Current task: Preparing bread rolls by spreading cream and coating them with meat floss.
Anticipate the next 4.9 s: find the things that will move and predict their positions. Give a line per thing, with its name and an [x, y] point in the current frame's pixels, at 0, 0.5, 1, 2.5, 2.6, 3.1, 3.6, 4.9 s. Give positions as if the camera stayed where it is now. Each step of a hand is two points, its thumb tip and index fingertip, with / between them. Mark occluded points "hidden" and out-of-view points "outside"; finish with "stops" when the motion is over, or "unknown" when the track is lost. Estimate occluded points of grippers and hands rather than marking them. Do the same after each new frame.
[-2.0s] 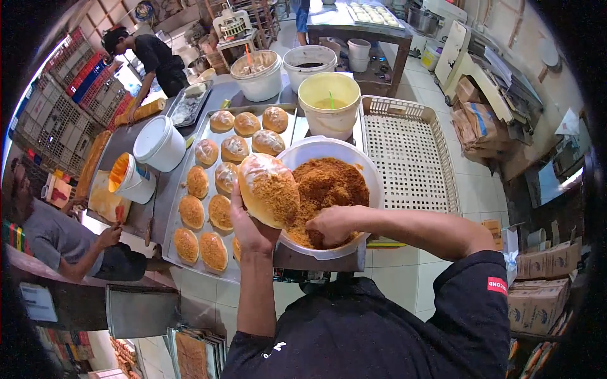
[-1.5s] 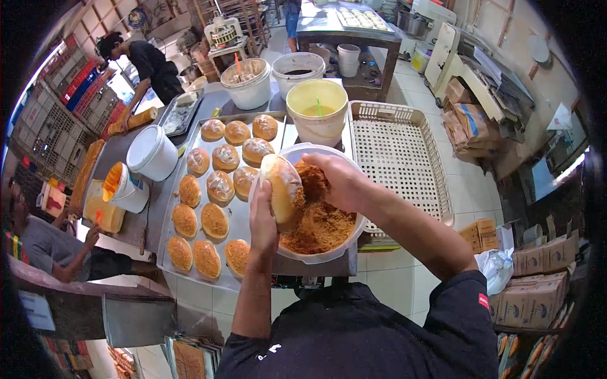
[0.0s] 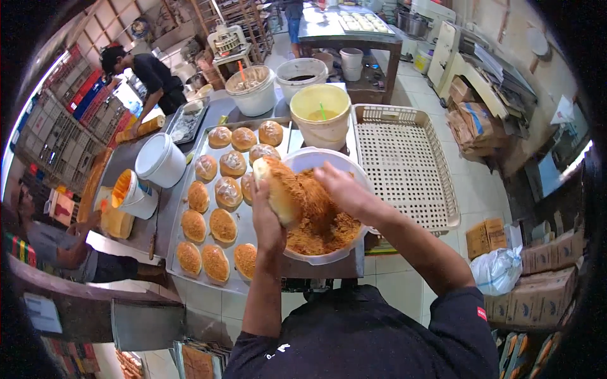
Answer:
oval bread roll: [278, 190] [229, 224] [247, 227] stops
oval bread roll: [228, 191] [228, 191] [228, 191] [196, 236] [208, 229] [295, 180] [256, 202] [277, 197]
left hand: [262, 182]/[266, 167] [208, 222]/[221, 207] [234, 217]/[240, 222] [179, 245]/[187, 220] [184, 236]/[201, 209] [283, 179]/[275, 162] [221, 196]/[244, 180] [243, 187]/[268, 174]
right hand: [318, 173]/[314, 179] [325, 210]/[327, 204] [325, 211]/[327, 206] [311, 245]/[299, 224] [314, 239]/[304, 221] [316, 156]/[292, 172] [315, 246]/[294, 223] [326, 246]/[310, 235]

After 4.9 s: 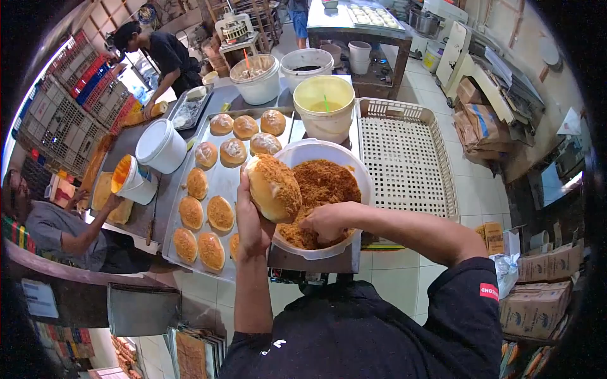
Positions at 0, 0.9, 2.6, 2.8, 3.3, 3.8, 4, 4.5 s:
oval bread roll: [274, 188] [267, 180] [220, 183] stops
oval bread roll: [251, 179] [251, 179] [251, 179] [251, 179] [259, 168] [217, 200] [210, 234] [223, 286]
left hand: [240, 175]/[266, 164] [229, 174]/[255, 158] [256, 141]/[273, 136] [261, 137]/[274, 132] [312, 152]/[317, 151] [342, 184]/[342, 187] [331, 195]/[333, 194] [315, 198]/[308, 199]
right hand: [323, 239]/[307, 227] [320, 238]/[312, 230] [328, 202]/[327, 192] [323, 207]/[320, 196] [328, 203]/[325, 195] [342, 216]/[340, 208] [325, 232]/[319, 217] [334, 237]/[325, 221]

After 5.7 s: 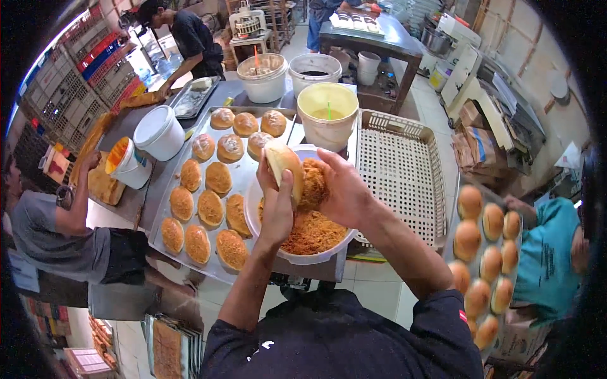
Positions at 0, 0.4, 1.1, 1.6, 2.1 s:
oval bread roll: [284, 173] [250, 192] [295, 183] [265, 192] [277, 181]
left hand: [280, 169]/[270, 152] [211, 189]/[236, 170] [286, 178]/[287, 164] [234, 179]/[259, 170] [264, 176]/[265, 160]
right hand: [319, 152]/[292, 163] [313, 243]/[303, 224] [312, 145]/[292, 158] [310, 244]/[300, 225] [306, 173]/[295, 181]

